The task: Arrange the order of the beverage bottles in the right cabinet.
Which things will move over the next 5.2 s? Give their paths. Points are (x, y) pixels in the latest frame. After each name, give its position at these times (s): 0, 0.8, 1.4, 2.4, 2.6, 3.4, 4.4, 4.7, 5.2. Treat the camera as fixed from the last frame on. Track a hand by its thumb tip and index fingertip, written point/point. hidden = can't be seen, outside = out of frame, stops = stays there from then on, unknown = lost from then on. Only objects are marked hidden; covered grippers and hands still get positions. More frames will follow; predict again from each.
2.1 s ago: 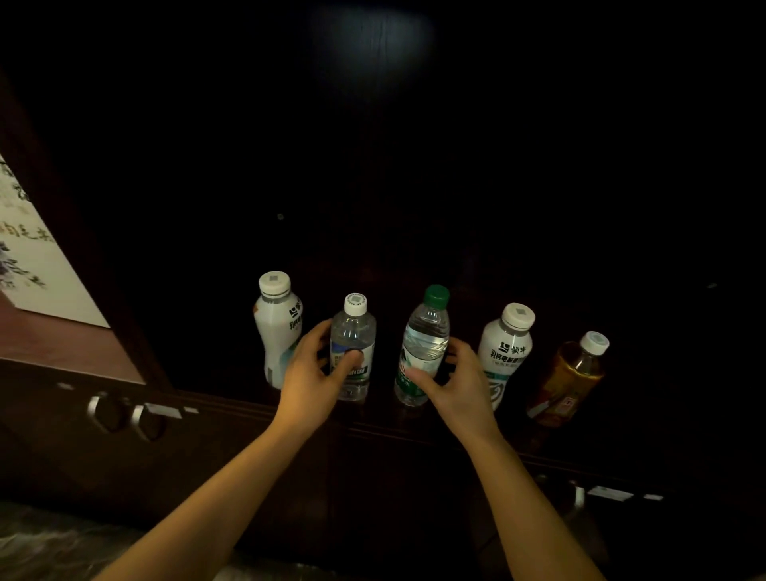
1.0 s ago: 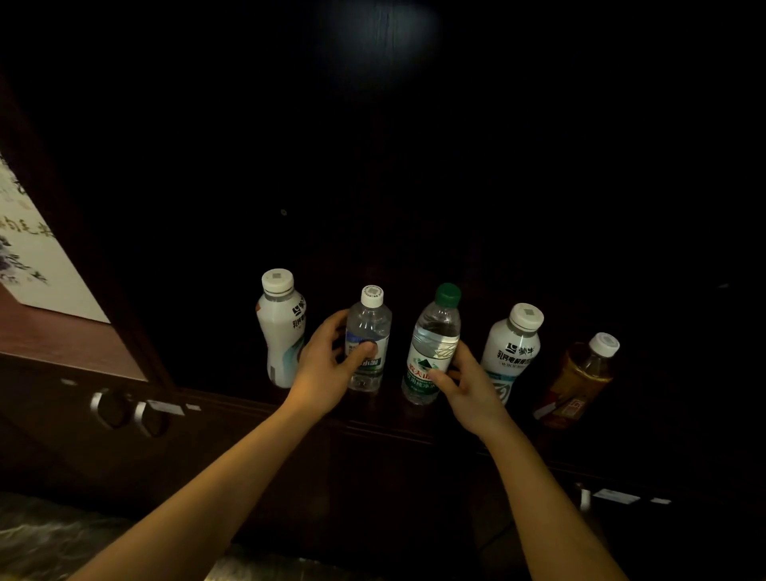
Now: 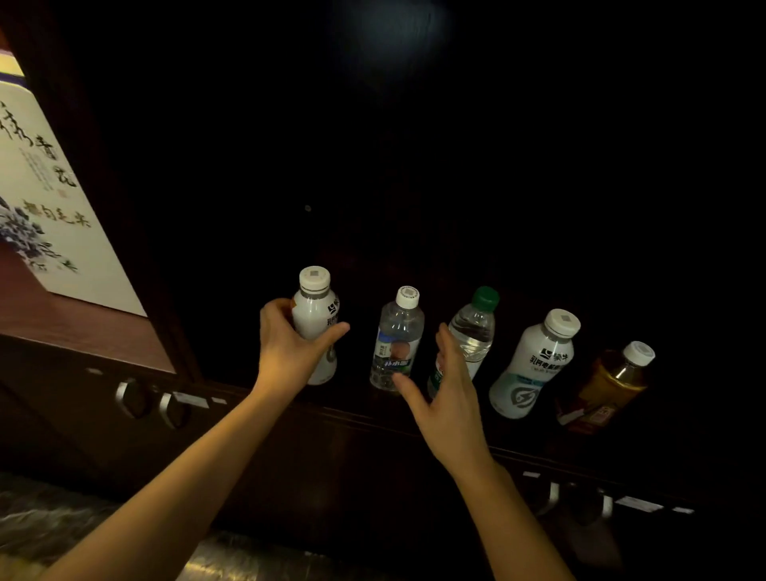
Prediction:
white drink bottle with teal label: (317, 325) (315, 317) (325, 320) (358, 327) stops
water bottle with green cap: (469, 340) (469, 340) (469, 340) (469, 340) (464, 346) (435, 342) stops
white drink bottle with teal label: (535, 364) (535, 364) (535, 364) (535, 364) (535, 364) (535, 364) (493, 358) stops
left hand: (345, 328)/(297, 303) (313, 320)/(311, 292) (319, 321)/(318, 299) (353, 328)/(349, 307) (351, 328)/(348, 307) (351, 329)/(350, 306) (352, 330)/(353, 310) stops
right hand: (395, 375)/(443, 323) (396, 345)/(417, 316) (394, 344)/(413, 319) (469, 380)/(492, 368) (452, 372)/(472, 346) (512, 418)/(515, 425) (479, 381)/(505, 351) (561, 426)/(557, 428) (592, 402)/(607, 380)

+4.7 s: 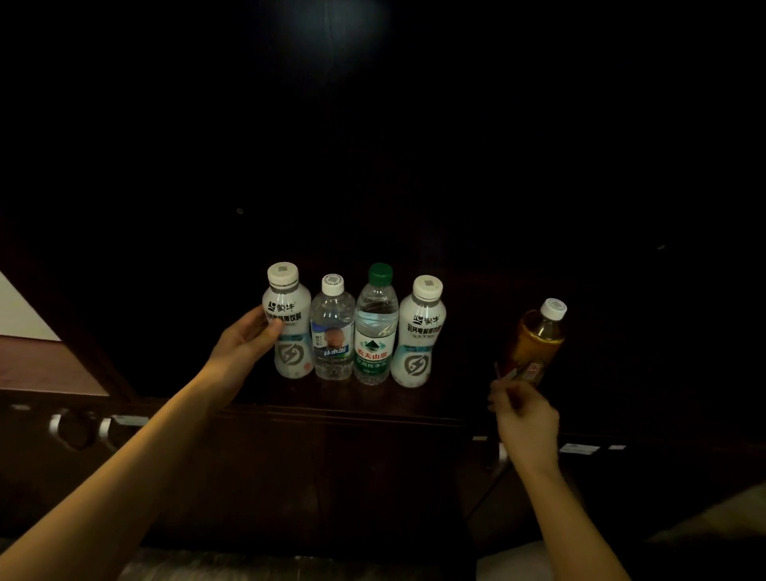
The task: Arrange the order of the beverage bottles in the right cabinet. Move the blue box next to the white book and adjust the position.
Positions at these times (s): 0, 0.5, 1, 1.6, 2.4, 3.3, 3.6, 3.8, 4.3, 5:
amber tea bottle: (534, 346) (530, 343) (466, 339) (459, 339) (425, 365) hidden hidden hidden hidden hidden
left hand: (282, 326)/(281, 304) (283, 325)/(282, 303) (283, 325)/(286, 304) (283, 326)/(280, 303) (106, 379)/(107, 373) outside outside outside outside outside
right hand: (494, 387)/(490, 390) (518, 360)/(533, 338) (456, 355)/(474, 332) (447, 362)/(472, 330) (312, 364)/(321, 367) outside outside outside outside outside

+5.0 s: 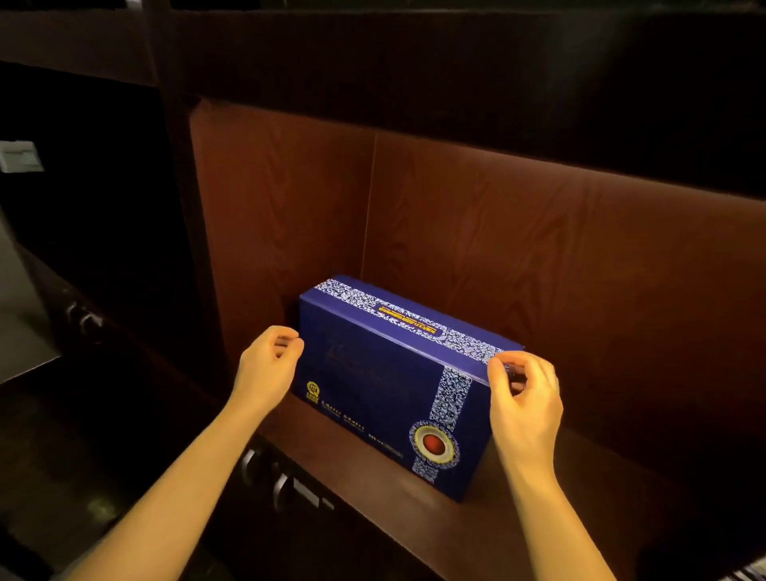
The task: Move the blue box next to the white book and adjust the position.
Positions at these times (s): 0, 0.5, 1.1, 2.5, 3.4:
blue gift box: (401, 381) (393, 379) (407, 389) (510, 448) (508, 446)
left hand: (298, 340)/(298, 336) (325, 294)/(317, 293) (342, 307)/(339, 309) (472, 415)/(445, 344) (473, 414)/(464, 352)
right hand: (496, 362)/(495, 360) (490, 368)/(514, 361) (528, 385)/(532, 375) outside outside

